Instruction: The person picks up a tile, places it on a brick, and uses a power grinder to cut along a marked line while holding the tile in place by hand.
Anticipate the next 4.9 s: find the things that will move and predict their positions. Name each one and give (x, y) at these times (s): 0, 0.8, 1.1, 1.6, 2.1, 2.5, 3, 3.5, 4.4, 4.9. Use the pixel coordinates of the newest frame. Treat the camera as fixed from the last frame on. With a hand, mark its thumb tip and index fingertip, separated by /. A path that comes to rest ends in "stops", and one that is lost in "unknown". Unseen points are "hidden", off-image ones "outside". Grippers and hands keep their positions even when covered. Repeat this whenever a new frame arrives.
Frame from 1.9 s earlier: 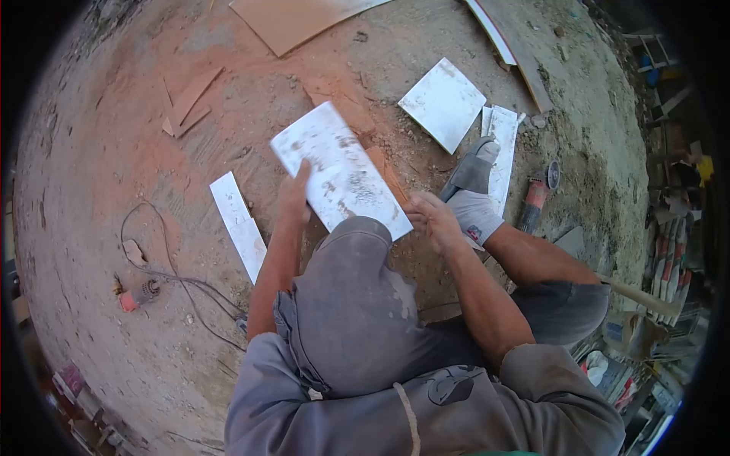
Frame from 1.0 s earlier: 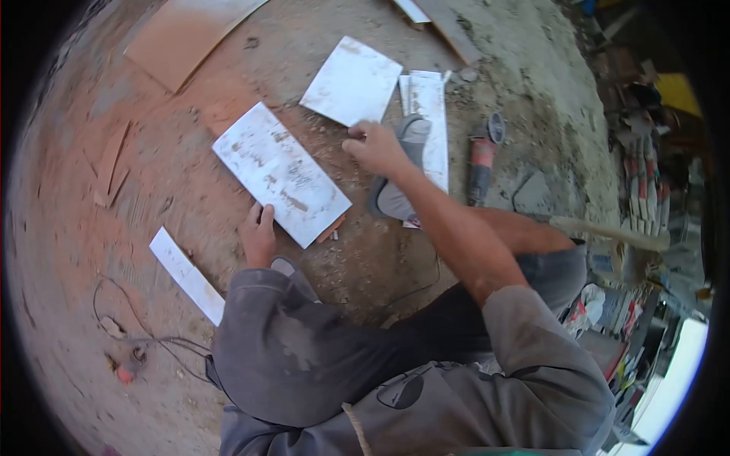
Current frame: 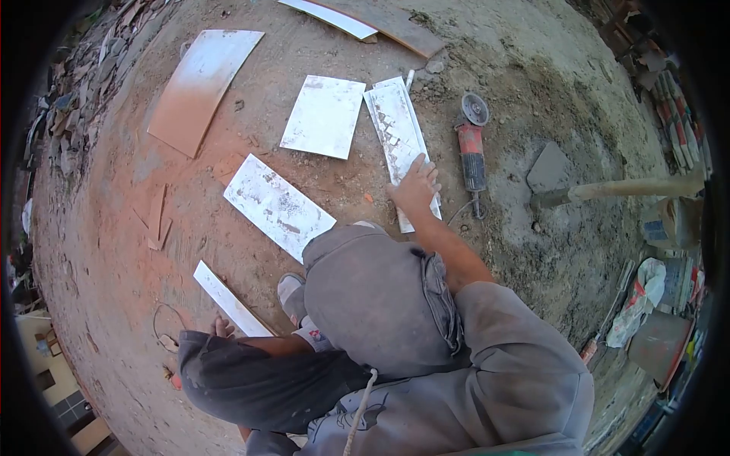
wide dirty white rectangular tile: (277, 207) (277, 207) (277, 207) (277, 207) (277, 207) (277, 207) (277, 207) (277, 207) (288, 187) (293, 179)
long white tile strip: (229, 301) (229, 301) (229, 301) (229, 301) (229, 301) (229, 301) (235, 307) (209, 293) (272, 223) (279, 208)
short white tile strip: hidden hidden hidden (259, 331) (233, 334) (222, 326) (212, 319) stops
patterned dirty tile strips: (401, 146) (419, 147) (407, 132) (412, 124) (414, 145) (403, 148) (364, 84) stops
left hand: (212, 306)/(214, 304) (233, 319)/(238, 315) (225, 348)/(230, 339) (255, 311)/(229, 317) (230, 318)/(211, 324) (212, 307)/(198, 310) (246, 301)/(222, 310) (215, 285)/(196, 294) (255, 191)/(236, 206) (273, 181)/(235, 196)
right hand: (393, 186)/(427, 155) (419, 169)/(426, 154) (403, 178)/(431, 149) (415, 159)/(432, 160) (407, 157)/(411, 156) (398, 158)/(401, 152) (364, 87)/(371, 81) (364, 85)/(372, 70) (310, 174)/(318, 181) (310, 182)/(318, 179)

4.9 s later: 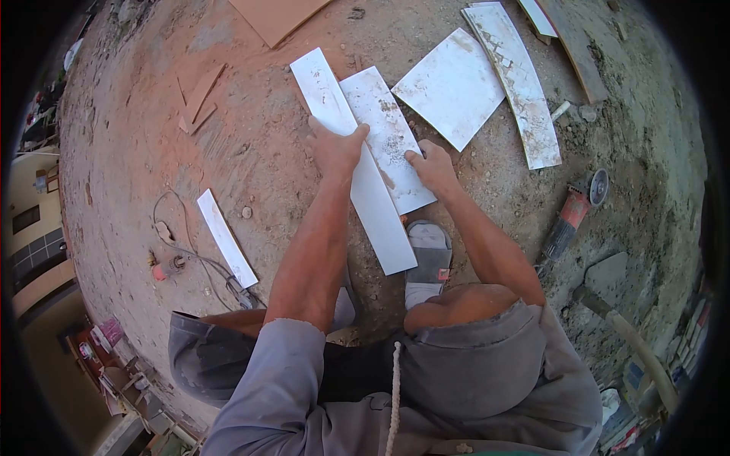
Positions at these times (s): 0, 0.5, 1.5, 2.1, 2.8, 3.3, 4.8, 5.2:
wide dirty white rectangular tile: (388, 137) (383, 134) (374, 121) stops
long white tile strip: (356, 162) (353, 163) (333, 157) (331, 148) (331, 147) (333, 146) (337, 144) (348, 150)
left hand: (366, 130)/(308, 122) (345, 152)/(337, 152) (328, 145)/(323, 147) (324, 147)/(325, 149) (320, 140)/(320, 134) (321, 140)/(318, 134) (321, 142)/(318, 138) (303, 150)/(303, 147)
right hand: (408, 154)/(416, 153) (401, 148)/(411, 146) (378, 215)/(398, 189) (368, 213)/(389, 175) (363, 212)/(384, 175) (363, 211)/(382, 174) (363, 212)/(380, 175) (526, 243)/(548, 239)

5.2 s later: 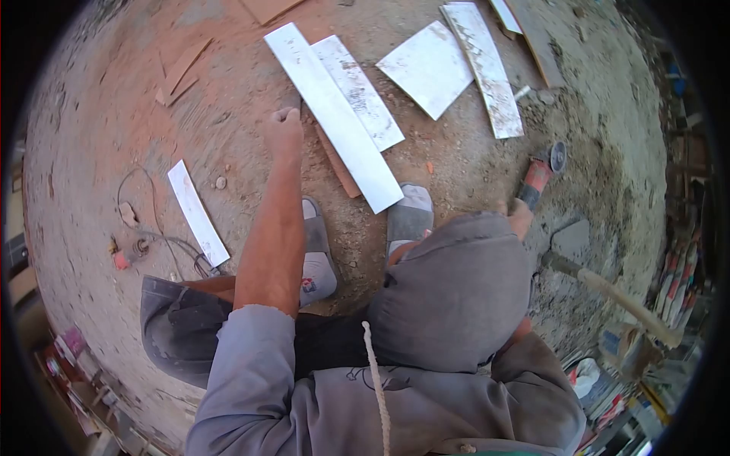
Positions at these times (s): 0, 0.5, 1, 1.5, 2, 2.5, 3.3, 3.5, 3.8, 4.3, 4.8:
red and black angle grinder: (537, 178) (540, 174) (586, 162) (558, 49) (498, 101) (634, 127) (463, 72) (497, 86) (508, 99) (494, 131) (485, 124)
left hand: (292, 111)/(289, 111) (279, 117)/(278, 118) (523, 177)/(493, 138) (575, 226)/(527, 131) (512, 193)/(511, 166) (588, 231)/(597, 181) (487, 162)/(488, 110) (517, 177)/(507, 130) (509, 186)/(504, 161) (496, 199)/(493, 169) (481, 200)/(449, 172)
right hand: (497, 204)/(516, 200) (522, 180)/(544, 188) (575, 162)/(575, 155) (551, 96)/(566, 73) (483, 108)/(482, 103) (640, 168)/(644, 115) (466, 75)/(455, 78) (486, 88)/(487, 82) (548, 95)/(502, 71) (523, 125)/(484, 108) (466, 117)/(469, 124)

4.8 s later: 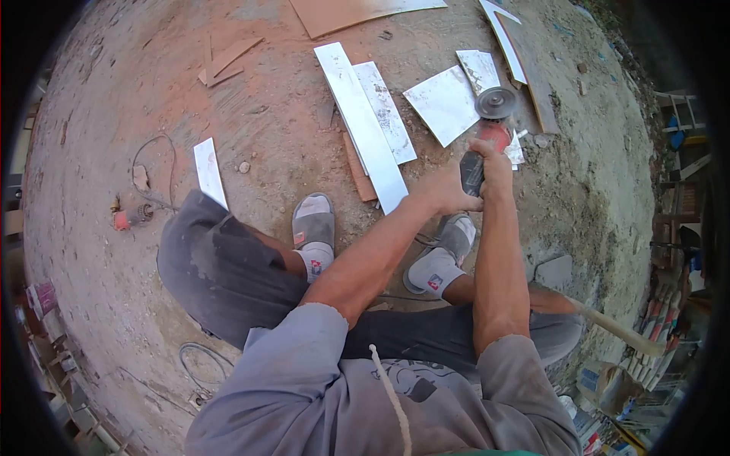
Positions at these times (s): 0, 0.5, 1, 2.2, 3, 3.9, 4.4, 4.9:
red and black angle grinder: (487, 142) (485, 140) (482, 143) (482, 145) (474, 147) (446, 177) (439, 182) (436, 182)
left hand: (480, 202)/(455, 182) (386, 119)/(342, 105) (381, 123)/(337, 105) (345, 111)/(339, 106) (345, 107)/(341, 105) (352, 118)/(342, 121) stops
right hand: (472, 140)/(474, 147) (473, 141)/(476, 143) (471, 144)/(474, 146) (473, 145)/(473, 148) (463, 149)/(467, 148) (444, 194)/(458, 175) (440, 202)/(456, 179) (435, 203)/(454, 185)

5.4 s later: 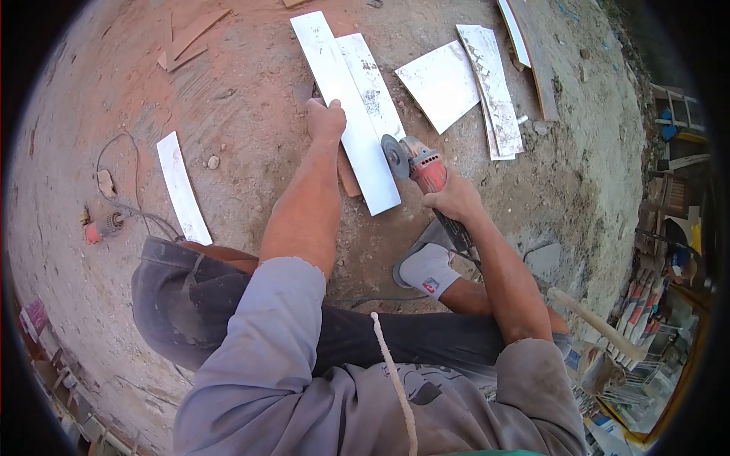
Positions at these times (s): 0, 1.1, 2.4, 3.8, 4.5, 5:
wide dirty white rectangular tile: (371, 88) (371, 88) (371, 88) (357, 92) (365, 89) (395, 95)
long white tile strip: (348, 111) (345, 103) (243, 142) stops
red and black angle grinder: (430, 176) (365, 38) (431, 86) (416, 77) (404, 72) (357, 51)
left hand: (336, 101)/(323, 103) (336, 104)/(323, 106) (317, 98)/(313, 107) (334, 90)/(318, 84) (348, 86)/(323, 71) (349, 94)/(321, 77)
right hand: (432, 201)/(449, 178) (361, 56)/(376, 53) (431, 85)/(414, 94) (400, 106)/(419, 97) (389, 101)/(405, 92) (350, 85)/(368, 76)

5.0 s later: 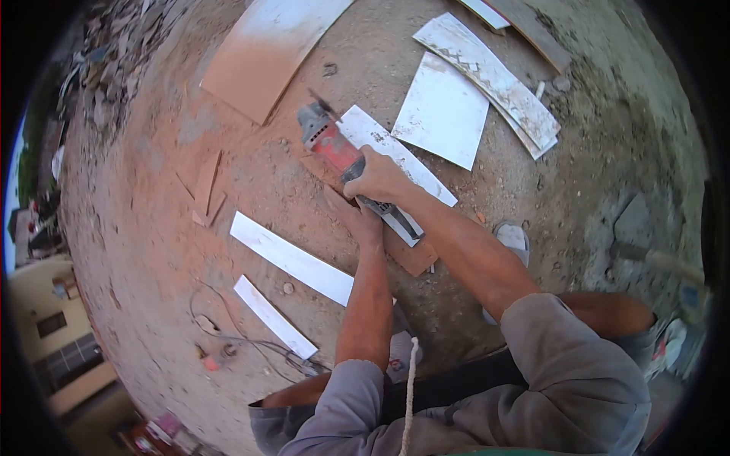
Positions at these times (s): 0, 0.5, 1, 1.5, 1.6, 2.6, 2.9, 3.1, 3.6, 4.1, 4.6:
left hand: (360, 190)/(328, 186) (363, 188)/(346, 181) (371, 186)/(351, 178) (365, 187)/(347, 178) (365, 187)/(347, 179) (374, 188)/(340, 180) (374, 188)/(340, 179) (377, 190)/(341, 180) (376, 190)/(341, 181) (374, 190)/(341, 178) (374, 191)/(346, 183)

